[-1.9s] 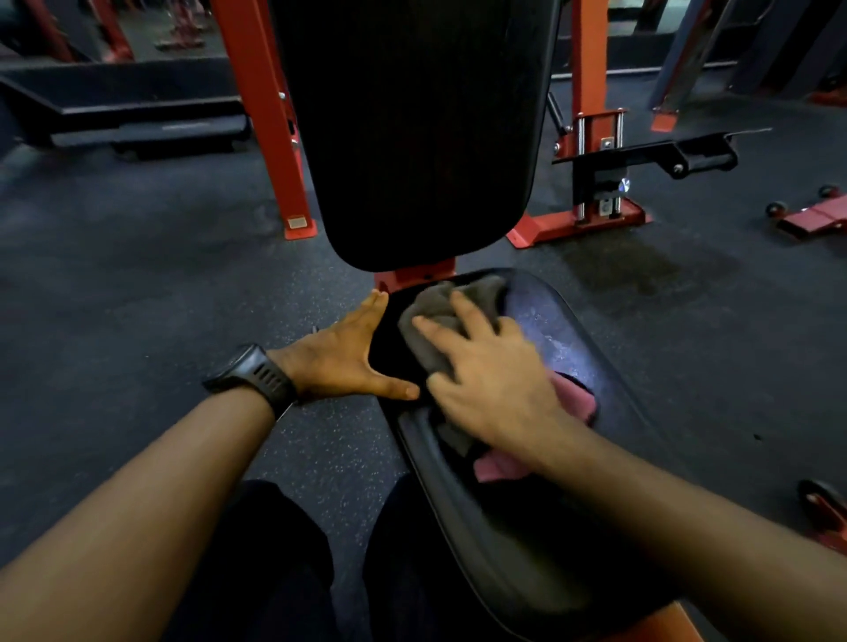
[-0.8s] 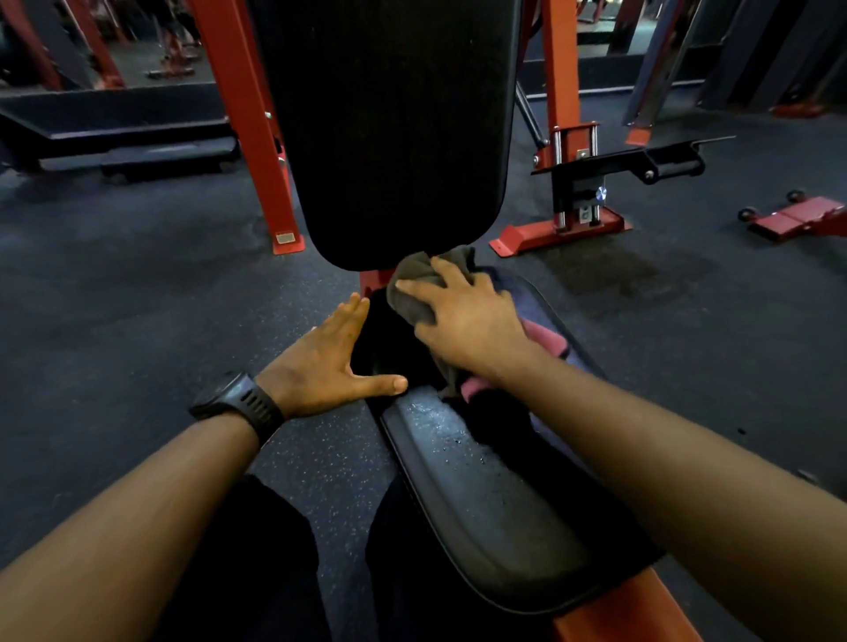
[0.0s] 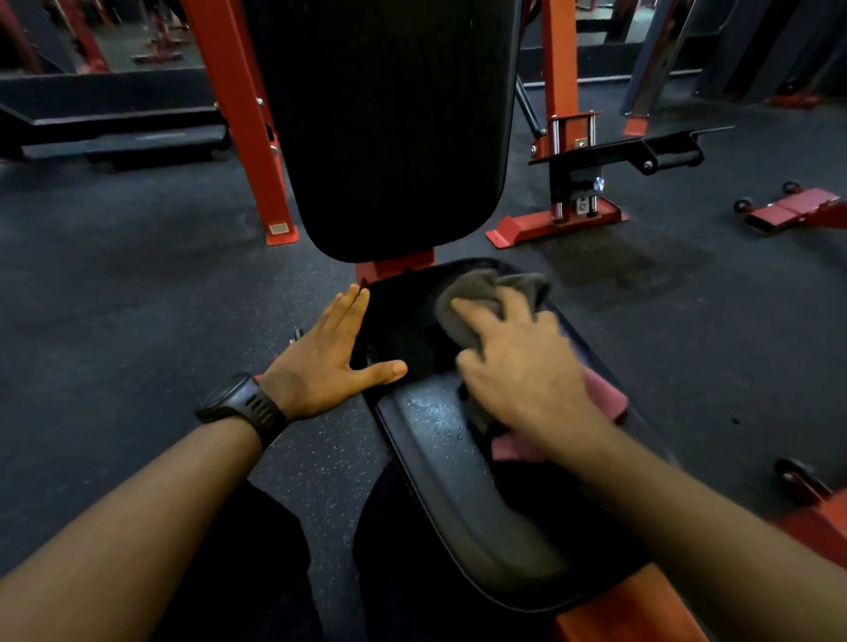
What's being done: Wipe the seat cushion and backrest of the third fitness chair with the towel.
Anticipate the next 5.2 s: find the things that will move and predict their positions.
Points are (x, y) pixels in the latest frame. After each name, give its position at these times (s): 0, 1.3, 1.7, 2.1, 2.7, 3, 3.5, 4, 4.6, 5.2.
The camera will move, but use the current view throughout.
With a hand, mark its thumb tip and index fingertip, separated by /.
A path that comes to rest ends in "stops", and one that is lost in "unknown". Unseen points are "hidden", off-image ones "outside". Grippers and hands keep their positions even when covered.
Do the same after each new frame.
grey and pink towel: (513, 357) (531, 308) (470, 328) (453, 353) (533, 381) (489, 366) (534, 383) (584, 393) (512, 499) (513, 385)
left hand: (401, 368)/(366, 289) (395, 365)/(363, 291) (397, 373)/(364, 295) (394, 387)/(369, 298) (404, 393)/(371, 304) (402, 399)/(376, 308) (400, 386)/(377, 306) (406, 387)/(376, 304) (403, 387)/(378, 307) (401, 381)/(377, 307)
right hand: (468, 343)/(460, 289) (502, 303)/(498, 258) (431, 315)/(421, 267) (412, 346)/(392, 290) (488, 364)/(483, 299) (448, 356)/(434, 297) (488, 368)/(481, 305) (535, 375)/(536, 313) (437, 481)/(432, 395) (466, 367)/(449, 309)

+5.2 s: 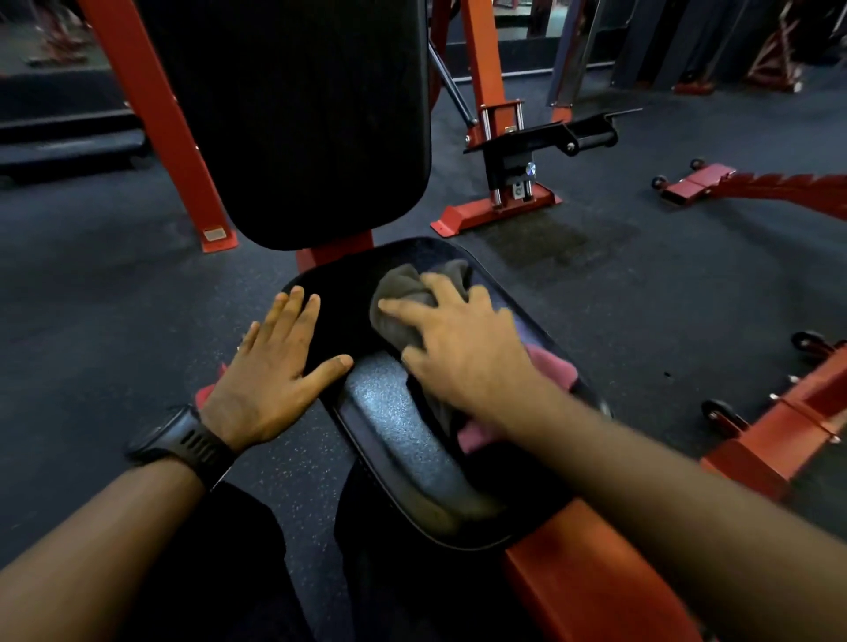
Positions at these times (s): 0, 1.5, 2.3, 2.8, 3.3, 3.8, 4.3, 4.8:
grey and pink towel: (453, 351) (425, 263) outside outside outside outside outside outside
left hand: (343, 359)/(315, 292) (343, 317)/(313, 243) outside outside outside outside outside outside
right hand: (407, 339)/(385, 285) (388, 248)/(389, 218) outside outside outside outside outside outside

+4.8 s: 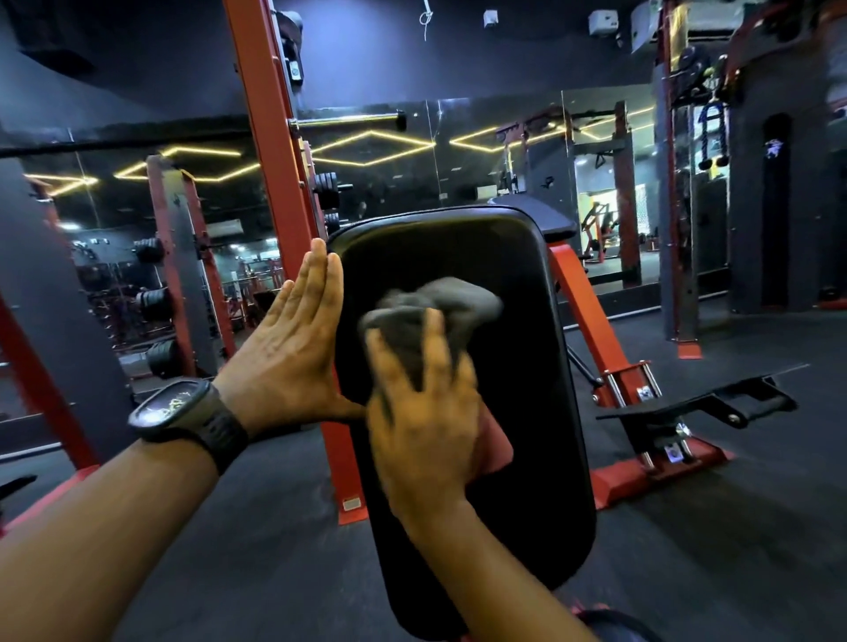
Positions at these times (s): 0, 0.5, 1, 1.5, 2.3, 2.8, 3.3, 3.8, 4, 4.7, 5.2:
grey and pink towel: (431, 377) (417, 399) (449, 411) (457, 415) (549, 368) (518, 452) (498, 482) (543, 472) (448, 418) (564, 423) (573, 455)
left hand: (380, 420)/(337, 257) (381, 421)/(331, 274) (393, 435)/(335, 292) (395, 437)/(337, 299) (406, 450)/(344, 312) (403, 473)/(348, 326) (392, 468)/(347, 338) (403, 475)/(355, 346) (405, 471)/(356, 348) (417, 486)/(356, 360) (418, 490)/(358, 366)
right hand: (380, 377)/(377, 326) (367, 399)/(361, 351) (394, 403)/(408, 343) (405, 414)/(403, 361) (523, 350)/(548, 299) (487, 436)/(514, 386) (461, 470)/(486, 418) (511, 451)/(540, 400) (409, 420)/(402, 371) (538, 410)/(559, 362) (550, 438)/(579, 392)

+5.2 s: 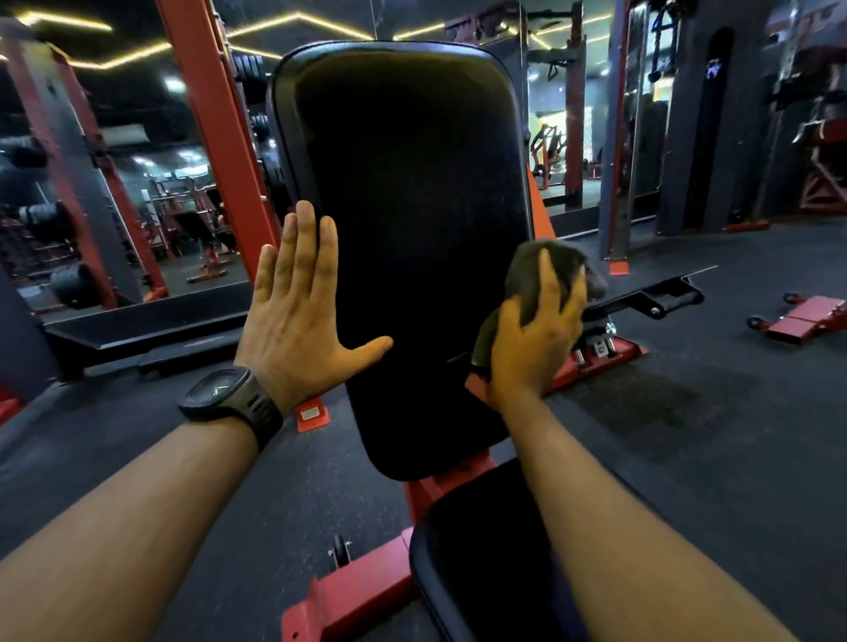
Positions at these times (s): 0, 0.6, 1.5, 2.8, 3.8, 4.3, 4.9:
grey and pink towel: (535, 315) (520, 404) (454, 353) (412, 442) (481, 420) (462, 439) (397, 390)
left hand: (393, 344)/(324, 219) (397, 348)/(329, 225) (395, 355)/(331, 244) (399, 372)/(335, 270) (398, 415)/(345, 301) (400, 411)/(344, 299) (355, 361)/(321, 287)
right hand: (515, 302)/(543, 256) (500, 388)/(540, 352) (420, 342)/(438, 295) (391, 416)/(437, 370) (477, 393)/(524, 363) (448, 412)/(495, 378) (349, 378)/(367, 326)

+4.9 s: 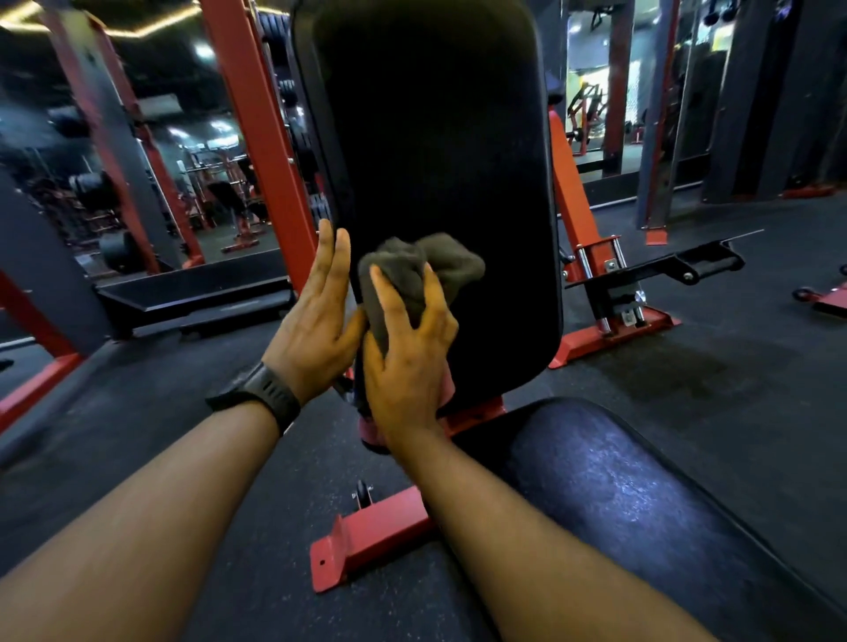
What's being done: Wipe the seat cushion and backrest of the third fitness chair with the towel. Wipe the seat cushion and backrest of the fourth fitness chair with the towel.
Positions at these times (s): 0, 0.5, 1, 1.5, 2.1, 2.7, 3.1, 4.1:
grey and pink towel: (410, 328) (281, 132) outside hidden hidden hidden hidden hidden
left hand: (371, 299)/(340, 228) (266, 59)/(272, 45) outside unknown
right hand: (366, 316)/(382, 266) (289, 120)/(334, 77) outside unknown

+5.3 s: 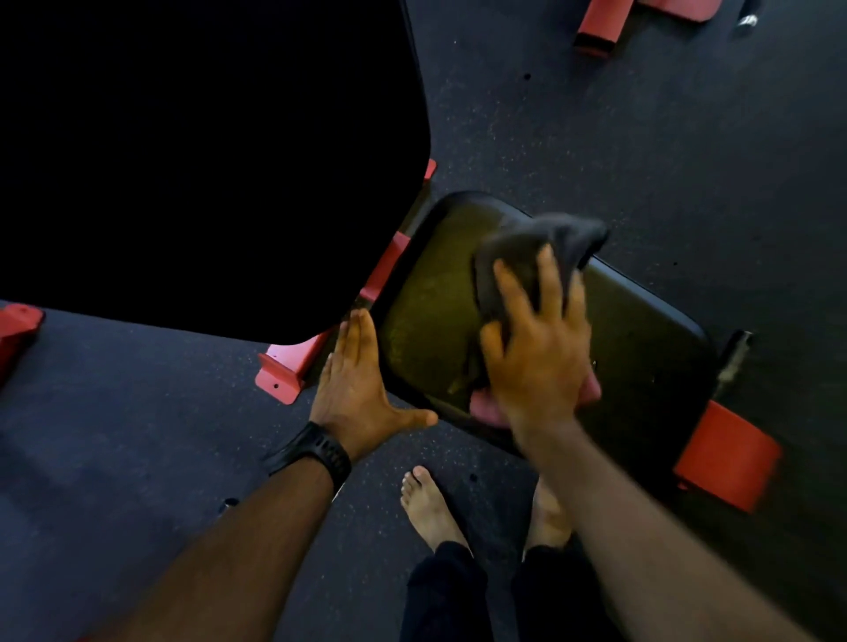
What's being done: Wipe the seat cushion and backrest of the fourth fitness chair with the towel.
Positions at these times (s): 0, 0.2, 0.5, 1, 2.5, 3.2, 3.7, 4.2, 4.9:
grey and pink towel: (532, 315) (434, 372) (477, 269) (453, 276) (545, 287) (615, 404) (617, 423) (624, 417) (599, 375)
left hand: (439, 415)/(359, 307) (414, 385)/(370, 317) (427, 408)/(364, 308) (444, 410)/(381, 291) (482, 404)/(400, 292) (489, 403)/(405, 296) (497, 407)/(412, 303) (506, 404)/(415, 306) (511, 403)/(417, 314)
right hand: (489, 319)/(503, 264) (387, 416)/(371, 357) (446, 290)/(428, 245) (433, 294)/(411, 254) (512, 303)/(504, 248) (556, 408)/(590, 351) (537, 424)/(587, 369) (549, 420)/(596, 362) (532, 382)/(546, 320)

